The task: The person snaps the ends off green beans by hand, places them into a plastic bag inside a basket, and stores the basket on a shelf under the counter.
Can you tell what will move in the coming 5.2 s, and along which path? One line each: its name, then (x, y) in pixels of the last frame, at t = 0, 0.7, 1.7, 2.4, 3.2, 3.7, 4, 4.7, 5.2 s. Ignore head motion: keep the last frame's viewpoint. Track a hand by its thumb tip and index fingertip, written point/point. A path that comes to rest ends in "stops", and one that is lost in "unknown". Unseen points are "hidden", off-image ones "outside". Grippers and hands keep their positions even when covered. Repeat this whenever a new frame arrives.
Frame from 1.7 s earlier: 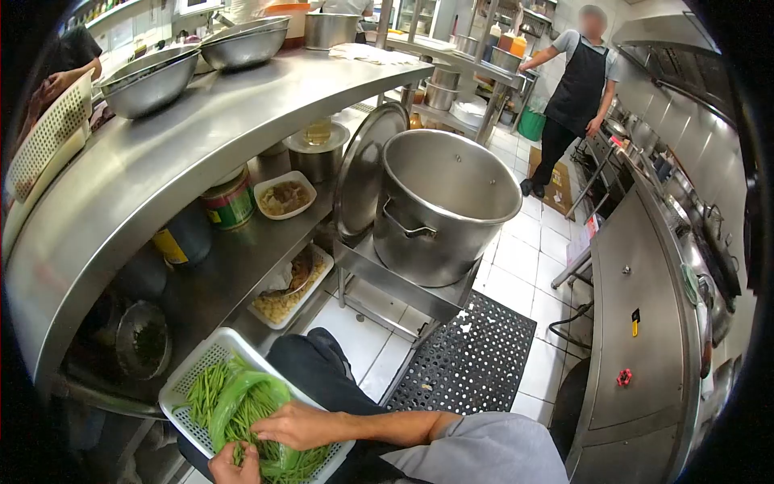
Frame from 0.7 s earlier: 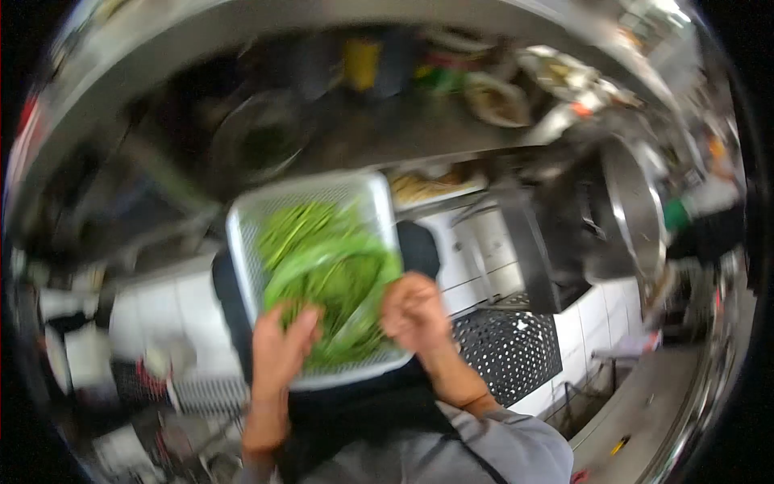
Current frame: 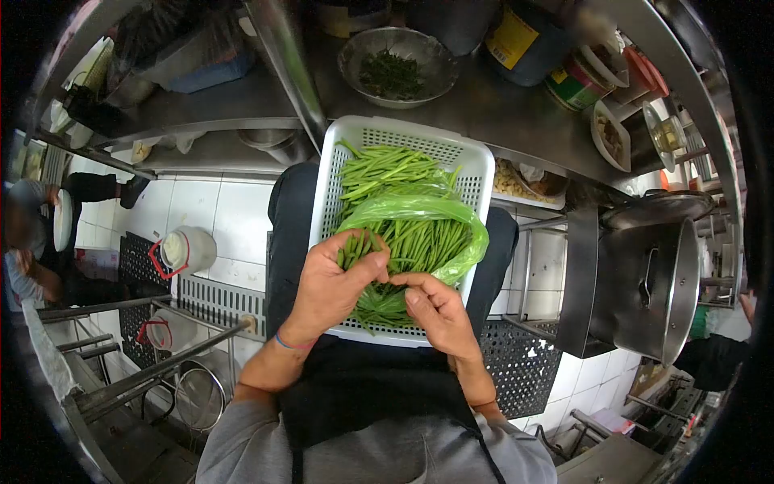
bunch of green beans: (356, 250) (380, 306) hidden (373, 285) (378, 277) (384, 278) (411, 310) (355, 247) (349, 250)
left hand: (386, 251)/(385, 248) (404, 311)/(385, 303) (404, 246)/(384, 244) (389, 304)/(375, 304) (400, 286)/(387, 306) (411, 289)/(399, 311) (432, 310)/(427, 319) (389, 245)/(383, 246) (388, 248)/(379, 247)
right hand: (407, 295)/(394, 281) (411, 285)/(404, 297) (466, 273)/(451, 278) (425, 283)/(417, 273) (423, 277)/(415, 271) (430, 277)/(427, 279) (469, 270)/(454, 279) (417, 287)/(395, 292) (411, 290)/(395, 295)

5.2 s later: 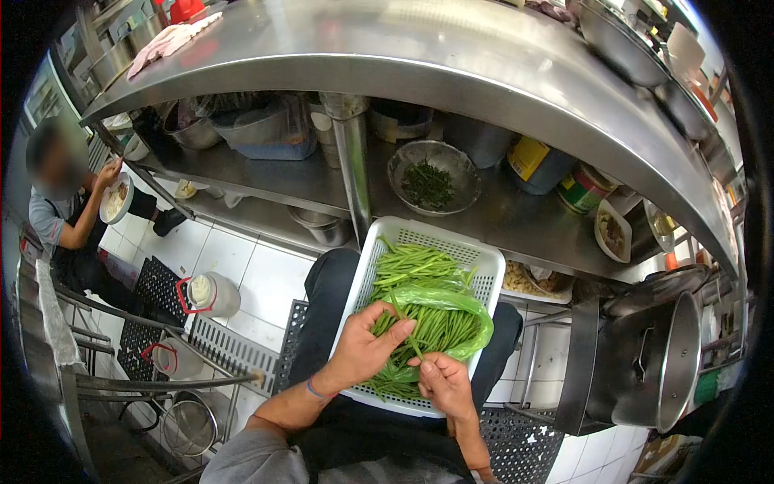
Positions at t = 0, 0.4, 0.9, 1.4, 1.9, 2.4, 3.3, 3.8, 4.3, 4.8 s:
bunch of green beans: (383, 323) (425, 385) (373, 342) (388, 323) (420, 363) (421, 367) (408, 345) (402, 341) (391, 335) (393, 329)
single green bean: (412, 342) (437, 365) hidden hidden hidden hidden hidden hidden hidden hidden
left hand: (414, 325)/(406, 324) (449, 391)/(442, 379) (383, 315)/(389, 325) (406, 327)/(406, 329) (439, 369)/(434, 362) (436, 374)/(428, 374) (434, 354)/(436, 350) (425, 342)/(427, 343) (407, 324)/(409, 334) (417, 332)/(412, 338)
right hand: (426, 362)/(411, 365) (440, 354)/(427, 355) (492, 346)/(481, 342) (445, 340)/(449, 336) (446, 360)/(448, 361) (446, 352)/(450, 352) (458, 360)/(455, 369) (435, 362)/(431, 359) (441, 338)/(447, 333) (420, 351)/(430, 343)

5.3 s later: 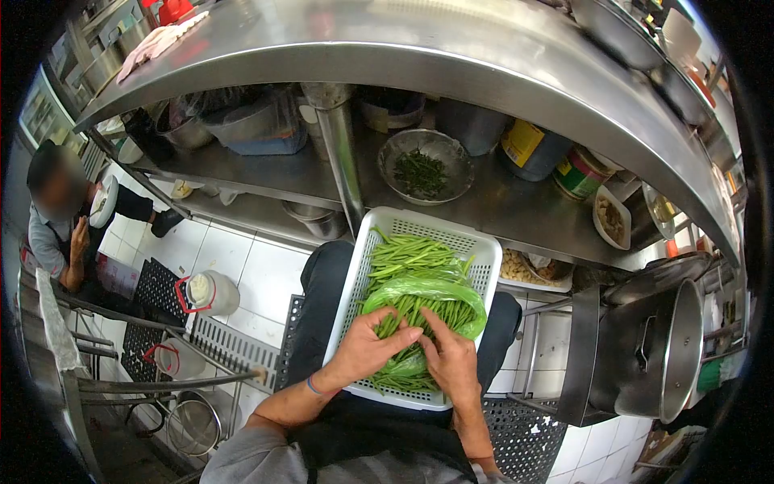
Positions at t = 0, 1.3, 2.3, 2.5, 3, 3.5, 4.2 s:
bunch of green beans: (387, 327) (411, 363) (397, 343) (388, 335) (384, 329) (384, 332) (399, 354)
single green bean: hidden hidden (417, 346) (411, 348) (408, 334) (409, 331) (420, 347)
left hand: (417, 331)/(410, 334) (429, 375)/(425, 372) (423, 347)/(426, 343) (417, 339)/(418, 337) (414, 334)/(415, 330) (414, 335)/(413, 329) (427, 359)/(427, 348)
right hand: (423, 335)/(424, 328) (450, 347)/(453, 345) (421, 365)/(412, 368) (419, 365)/(410, 367) (426, 358)/(418, 360) (434, 349)/(430, 350) (440, 341)/(441, 346)

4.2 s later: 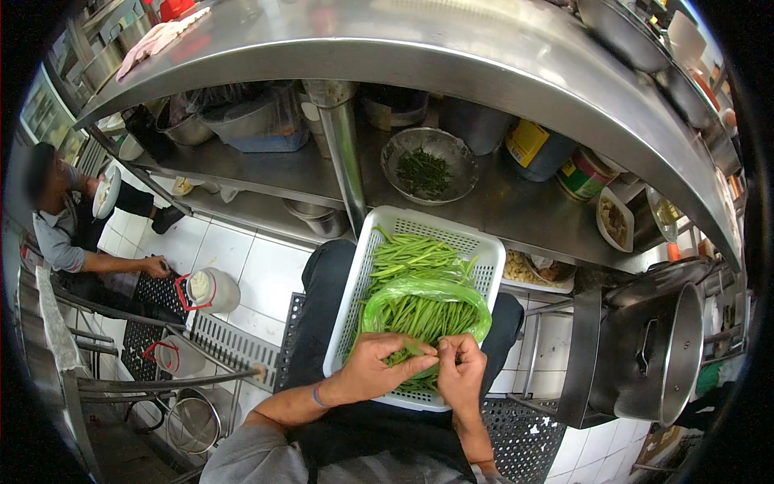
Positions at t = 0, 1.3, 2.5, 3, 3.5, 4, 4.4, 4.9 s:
bunch of green beans: (402, 356) (379, 317) (375, 321) (388, 331) (378, 329) (378, 331) (378, 330) (392, 346)
single green bean: hidden hidden hidden hidden hidden hidden (425, 334) (413, 345)
left hand: (430, 361)/(430, 350) (398, 316)/(401, 324) (401, 326)/(396, 323) (401, 339)/(392, 328) (396, 332)/(389, 326) (396, 333)/(390, 328) (400, 332)/(398, 326) (415, 351)/(414, 341)
right hand: (442, 343)/(443, 348) (418, 348)/(424, 343) (463, 333)/(463, 325) (450, 363)/(451, 355) (417, 349)/(417, 341) (410, 351)/(412, 345) (444, 343)/(446, 337) (419, 355)/(409, 356)

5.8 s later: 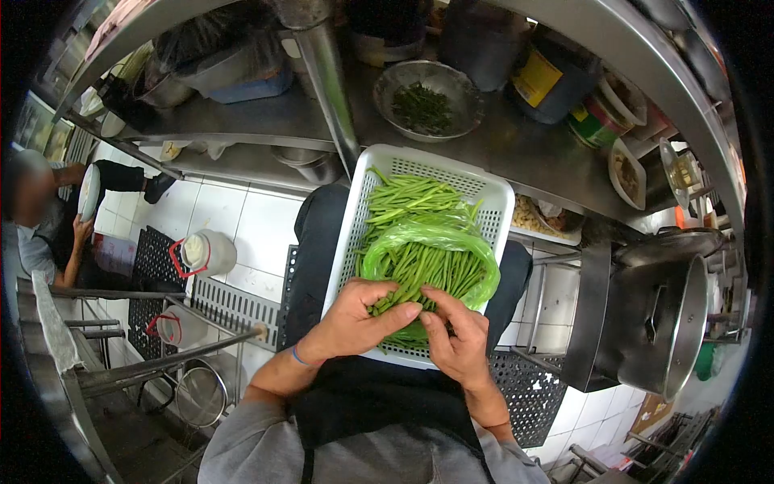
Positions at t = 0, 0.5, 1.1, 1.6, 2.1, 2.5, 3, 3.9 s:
bunch of green beans: (389, 301) (394, 305) (394, 304) (366, 276) (361, 264) (361, 263) (363, 266) (367, 291)
single green bean: hidden hidden hidden hidden hidden hidden (428, 308) (404, 320)
left hand: (417, 308)/(414, 305) (417, 317)/(413, 319) (415, 315)/(417, 313) (385, 280)/(382, 301) (376, 260)/(383, 281) (380, 266)/(388, 276) (383, 267)/(390, 276) (404, 299)/(404, 292)
right hand: (423, 315)/(427, 290) (427, 316)/(435, 310) (430, 315)/(429, 308) (423, 300)/(423, 293) (408, 312)/(413, 305) (407, 317)/(412, 311) (442, 313)/(445, 307) (407, 337)/(403, 333)

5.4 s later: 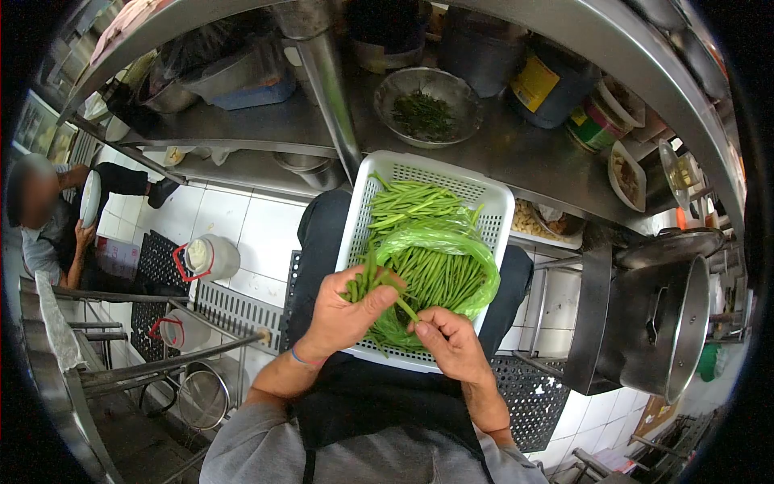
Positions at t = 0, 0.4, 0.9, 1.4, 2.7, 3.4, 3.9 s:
bunch of green beans: (363, 284) (396, 319) (446, 388) (402, 307) (385, 296) (365, 265) (350, 257)
single green bean: (406, 309) (426, 326) hidden hidden hidden hidden hidden
left hand: (391, 289)/(397, 283) (422, 332)/(422, 315) (445, 380)/(465, 365) (426, 325)/(422, 311) (411, 304)/(413, 309) (376, 260)/(385, 260) (373, 261)/(358, 276)
right hand: (418, 325)/(412, 328) (424, 313)/(425, 320) (431, 300)/(430, 307) (487, 301)/(472, 313) (512, 294)/(495, 309) (424, 294)/(426, 282) (424, 305)/(439, 300)

